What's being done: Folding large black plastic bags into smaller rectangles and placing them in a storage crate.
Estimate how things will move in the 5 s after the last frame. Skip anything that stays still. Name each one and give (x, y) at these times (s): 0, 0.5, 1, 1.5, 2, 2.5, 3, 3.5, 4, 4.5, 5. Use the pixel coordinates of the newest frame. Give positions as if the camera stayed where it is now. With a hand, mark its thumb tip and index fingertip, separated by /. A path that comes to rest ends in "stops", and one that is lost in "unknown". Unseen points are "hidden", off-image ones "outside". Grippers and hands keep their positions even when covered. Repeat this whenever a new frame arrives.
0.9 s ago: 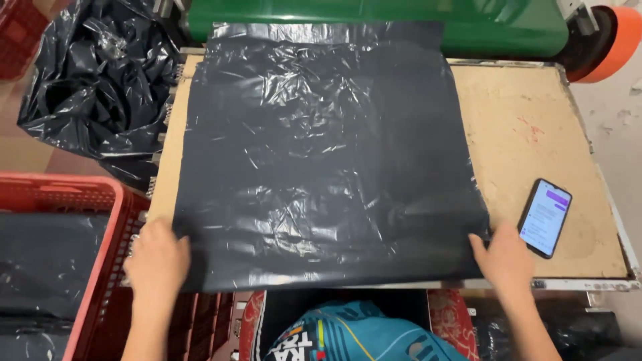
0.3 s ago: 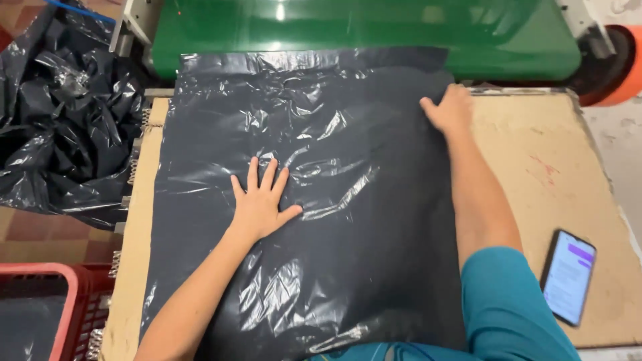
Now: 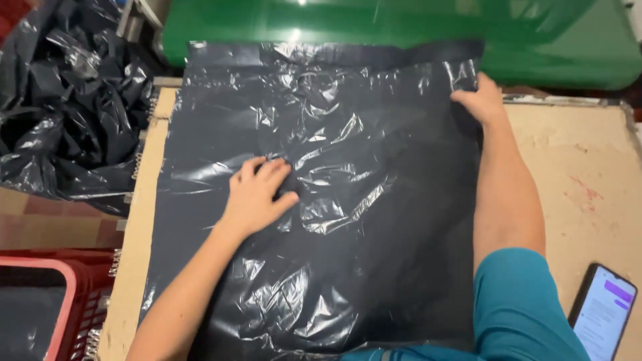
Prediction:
black plastic bag: (319, 196) (339, 245) (340, 265) (340, 266) (336, 221) (341, 276) (340, 266) (337, 253) (343, 267) (407, 265) (408, 276)
left hand: (293, 194)/(286, 170) (117, 139)/(187, 147) (170, 165)/(162, 148) (235, 181)/(225, 154) (139, 136)/(143, 133) (153, 339)/(167, 332) (281, 294)/(269, 264) (220, 258)/(193, 223) (241, 360)/(239, 356) (303, 261)/(298, 269) (320, 266)/(310, 265)
right hand: (448, 95)/(465, 83) (506, 193)/(524, 174) (520, 205)/(485, 198) (437, 184)/(441, 158) (522, 132)/(524, 132) (522, 317)/(508, 320) (372, 306)/(395, 256) (420, 230)/(451, 200) (266, 355)/(265, 314) (421, 332)/(386, 317) (416, 357)/(433, 354)

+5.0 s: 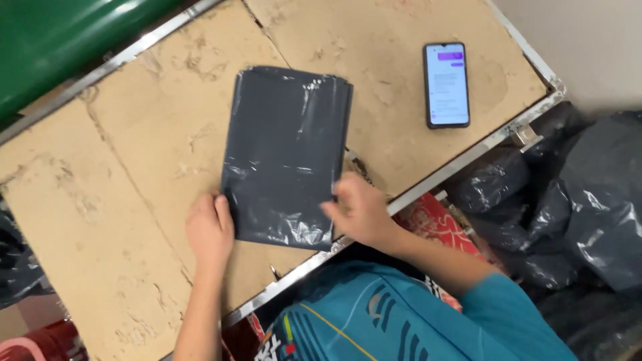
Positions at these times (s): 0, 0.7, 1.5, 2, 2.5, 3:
black plastic bag: (288, 157) (286, 155) (271, 162) outside outside outside
left hand: (223, 199)/(219, 203) (241, 124)/(228, 127) (224, 172)/(187, 142) unknown
right hand: (320, 208)/(332, 197) (307, 116)/(322, 76) (327, 101)/(328, 79) outside outside outside

